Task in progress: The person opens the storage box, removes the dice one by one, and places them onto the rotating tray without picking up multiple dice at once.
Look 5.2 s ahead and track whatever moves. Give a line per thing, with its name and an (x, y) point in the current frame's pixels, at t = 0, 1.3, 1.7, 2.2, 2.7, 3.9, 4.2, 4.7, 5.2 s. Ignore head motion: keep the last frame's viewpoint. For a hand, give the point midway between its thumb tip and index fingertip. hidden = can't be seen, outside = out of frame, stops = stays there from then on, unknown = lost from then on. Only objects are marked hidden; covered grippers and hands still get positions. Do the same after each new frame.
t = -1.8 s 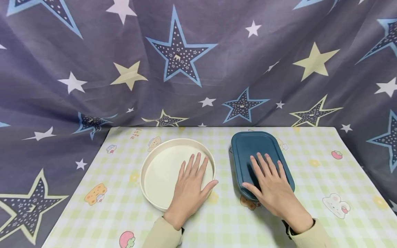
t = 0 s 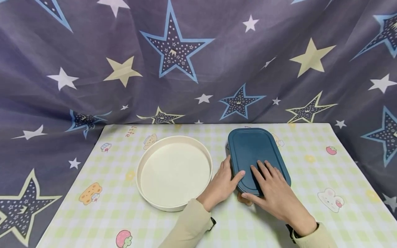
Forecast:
teal storage box lid: (259, 160) (258, 160) (258, 159) (259, 156) (263, 150) (281, 145) (283, 145) (288, 146) (292, 146)
right hand: (242, 179) (241, 179) (242, 178) (246, 174) (256, 168) (285, 160) (290, 159) (300, 156) (308, 154)

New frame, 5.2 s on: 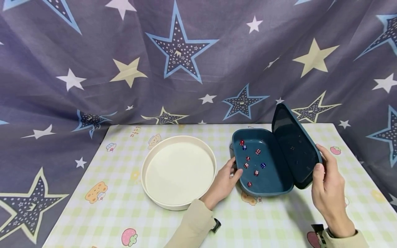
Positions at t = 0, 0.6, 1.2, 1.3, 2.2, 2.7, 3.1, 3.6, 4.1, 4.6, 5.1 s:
teal storage box lid: (296, 145) (305, 147) (306, 155) (306, 155) (307, 159) (301, 166) stops
left hand: (233, 161) (233, 161) (233, 161) (233, 161) (233, 161) (233, 162) (233, 161) (232, 160) (228, 155) (207, 148) (180, 152)
right hand: (312, 153) (329, 152) (328, 155) (325, 155) (331, 164) (329, 172) (326, 169) (319, 165) (308, 152) (289, 143) (275, 140)

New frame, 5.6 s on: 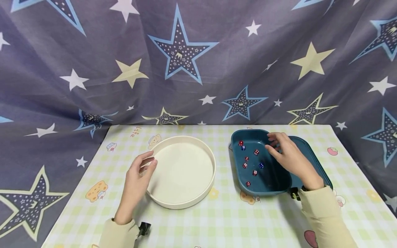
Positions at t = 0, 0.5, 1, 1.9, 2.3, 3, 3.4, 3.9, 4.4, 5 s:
small red die: (246, 158) (246, 158) (246, 158) (246, 158) (246, 158) (247, 158) (246, 158) (246, 153) (240, 147) (231, 145)
left hand: (150, 155) (132, 162) (138, 168) (140, 171) stops
right hand: (260, 140) (254, 142) (251, 143) (243, 149) (241, 154) (241, 158) (241, 156) (241, 152) (236, 147) (226, 144)

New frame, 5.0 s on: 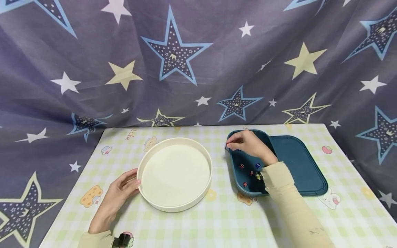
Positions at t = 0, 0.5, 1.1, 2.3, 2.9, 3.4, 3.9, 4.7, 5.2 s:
small red die: (226, 146) (216, 146) (200, 149) (185, 162) stops
right hand: (222, 145) (211, 145) (195, 148) (180, 161) (181, 161) (184, 156) (191, 149) (211, 142) (222, 140)

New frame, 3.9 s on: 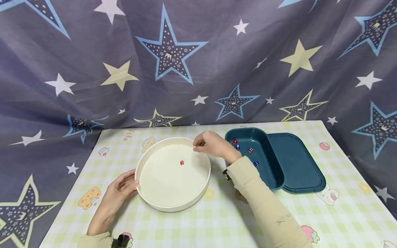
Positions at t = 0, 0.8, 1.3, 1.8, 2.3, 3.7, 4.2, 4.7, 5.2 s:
small blue die: (238, 146) (238, 146) (238, 146) (238, 146) (238, 146) (237, 146) (237, 141) (234, 137) (228, 135)
right hand: (189, 148) (208, 141) (219, 139) (227, 139) (231, 141) (232, 145) (233, 140) (229, 136) (223, 135)

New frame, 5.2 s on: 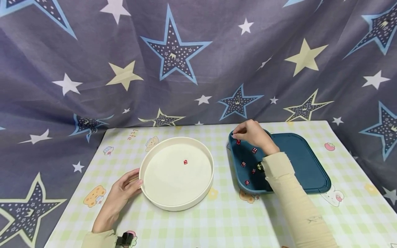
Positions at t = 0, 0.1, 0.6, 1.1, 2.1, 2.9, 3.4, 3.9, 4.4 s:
small blue die: (232, 135) (231, 135) (221, 136) (210, 140) (196, 152) (192, 161) stops
right hand: (227, 135) (226, 135) (216, 136) (205, 139) (190, 151) (186, 159) (188, 153) (194, 148) (204, 141)

